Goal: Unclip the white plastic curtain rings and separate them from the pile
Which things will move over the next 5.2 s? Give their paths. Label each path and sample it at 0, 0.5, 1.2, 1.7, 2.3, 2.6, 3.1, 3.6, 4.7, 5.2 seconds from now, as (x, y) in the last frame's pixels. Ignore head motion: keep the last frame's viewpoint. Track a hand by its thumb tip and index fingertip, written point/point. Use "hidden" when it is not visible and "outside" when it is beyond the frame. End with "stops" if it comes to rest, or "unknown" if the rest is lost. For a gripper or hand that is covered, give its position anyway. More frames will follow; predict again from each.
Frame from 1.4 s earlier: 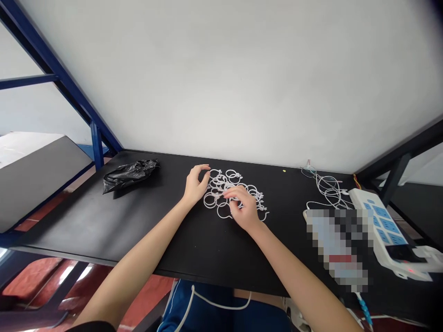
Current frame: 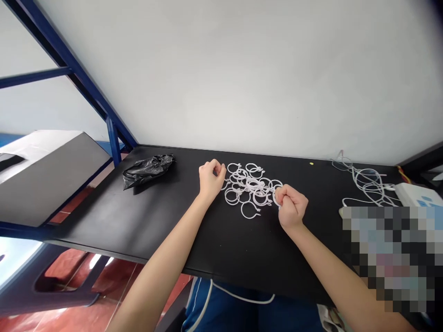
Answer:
white plastic curtain ring: (249, 210) (249, 210) (250, 208) (260, 192) (262, 191) (264, 191) (270, 196) (271, 195) (258, 212) (260, 212)
left hand: (222, 165)/(217, 175) (243, 190)/(241, 191) (256, 216)/(253, 218) (264, 195)/(258, 199) (265, 190)/(261, 195) (267, 193)/(263, 199) (275, 197)/(270, 204) (276, 201)/(271, 205) (275, 231)/(267, 205) (279, 233)/(269, 206)
right hand: (280, 197)/(281, 205) (264, 188)/(262, 186) (277, 187)/(276, 187) (265, 189)/(263, 190) (270, 187)/(267, 191) (275, 184)/(268, 186) (285, 184)/(272, 194) (279, 191)/(275, 190) (268, 224)/(284, 222) (268, 225)/(279, 224)

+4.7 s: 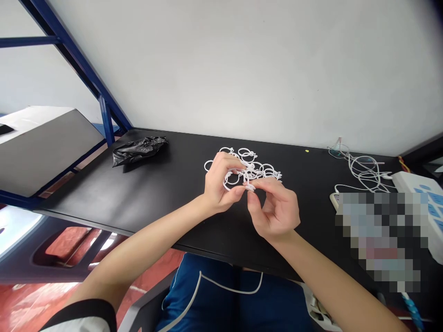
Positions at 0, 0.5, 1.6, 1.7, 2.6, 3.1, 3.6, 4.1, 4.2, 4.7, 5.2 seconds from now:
left hand: (248, 193)/(247, 174) (251, 193)/(248, 174) (248, 181)/(245, 173) (247, 181)/(245, 173) (250, 185)/(247, 172) (251, 189)/(251, 172) (251, 186)/(249, 173) (250, 184)/(247, 173) (250, 184)/(247, 174) (250, 183)/(247, 175) (246, 184)/(248, 174)
right hand: (248, 193)/(258, 183) (248, 195)/(254, 187) (248, 194)/(251, 192) (247, 193)/(251, 192) (249, 192)/(254, 189) (249, 192)/(254, 191) (248, 190)/(252, 190) (249, 189)/(253, 190) (249, 190)/(253, 190) (249, 190)/(251, 193) (247, 190)/(249, 189)

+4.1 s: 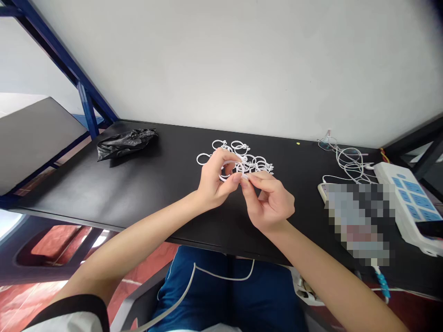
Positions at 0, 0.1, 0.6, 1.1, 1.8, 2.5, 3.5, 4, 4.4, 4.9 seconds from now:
white plastic curtain ring: (233, 169) (233, 169) (233, 169) (233, 169) (202, 145) hidden (177, 153) stops
white plastic curtain ring: (203, 159) (203, 159) (203, 159) (203, 159) (203, 159) (203, 159) (244, 178) (251, 181) (258, 178) (252, 175)
left hand: (243, 175)/(240, 164) (243, 175)/(240, 165) (243, 175)/(240, 167) (239, 175)/(241, 166) (205, 140)/(198, 148) (192, 145)/(170, 149) (252, 173)/(249, 176) (254, 171)/(255, 174) (263, 201)/(266, 168) (264, 203)/(260, 161)
right hand: (242, 181)/(246, 181) (242, 181)/(246, 182) (242, 182)/(244, 184) (240, 181)/(242, 181) (241, 168)/(236, 171) (238, 169)/(236, 165) (248, 179)/(247, 166) (260, 176)/(258, 169) (271, 181)/(269, 172) (271, 180)/(277, 169)

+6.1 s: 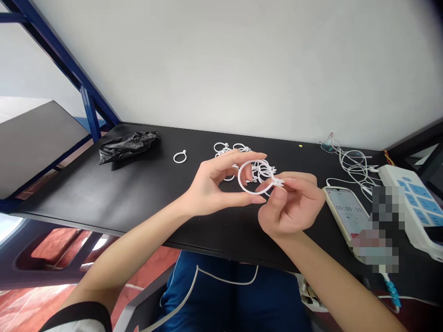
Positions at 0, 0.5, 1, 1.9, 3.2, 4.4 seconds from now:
white plastic curtain ring: (255, 178) (254, 176) (253, 173) (251, 172) (250, 172) (236, 160)
left hand: (264, 208)/(270, 159) (261, 204)/(271, 157) (264, 198)/(270, 158) (260, 196)/(265, 157) (259, 196)/(265, 158) (245, 176)/(243, 144)
right hand: (275, 187)/(281, 180) (270, 189)/(279, 183) (264, 188)/(278, 181) (264, 185)/(276, 182) (261, 186)/(272, 185) (281, 194)/(295, 172)

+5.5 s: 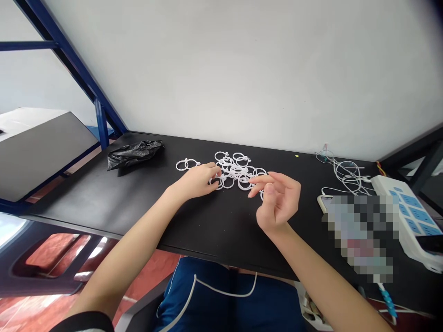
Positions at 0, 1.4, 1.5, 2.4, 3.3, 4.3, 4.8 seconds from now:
white plastic curtain ring: (216, 179) (240, 195) (243, 194) (237, 183) stops
left hand: (217, 181)/(219, 179) (243, 186)/(242, 188) (244, 189)/(248, 186) (241, 209)/(245, 172) (240, 213)/(250, 174) stops
right hand: (267, 187)/(268, 175) (247, 192)/(247, 188) (250, 194)/(250, 188) (253, 194)/(257, 189) (253, 204)/(259, 203) (255, 197)/(259, 200) (254, 197)/(259, 200)

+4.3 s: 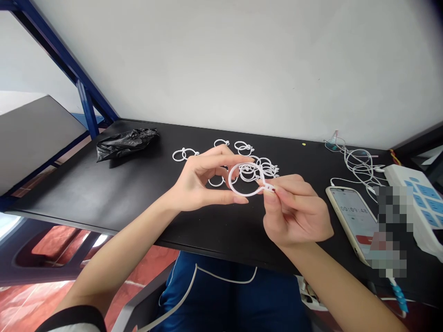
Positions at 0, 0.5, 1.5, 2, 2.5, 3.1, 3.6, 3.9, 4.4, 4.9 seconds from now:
white plastic curtain ring: (246, 180) (247, 180) (247, 173) (186, 159) (185, 161) stops
left hand: (246, 206)/(258, 162) (246, 207)/(258, 162) (249, 189)/(248, 159) (188, 162)/(183, 153) (208, 166)/(207, 156) (224, 185)/(220, 175) (221, 183)/(217, 177) (220, 180)/(218, 176) (216, 174)/(215, 176) (218, 180)/(217, 174)
right hand: (264, 192)/(270, 195) (262, 191)/(270, 195) (262, 178)/(271, 181) (259, 172)/(264, 171) (257, 174)/(261, 173) (257, 175)/(260, 175) (256, 176)/(260, 176) (255, 176)/(259, 176) (226, 195)/(222, 190) (229, 196)/(226, 197)

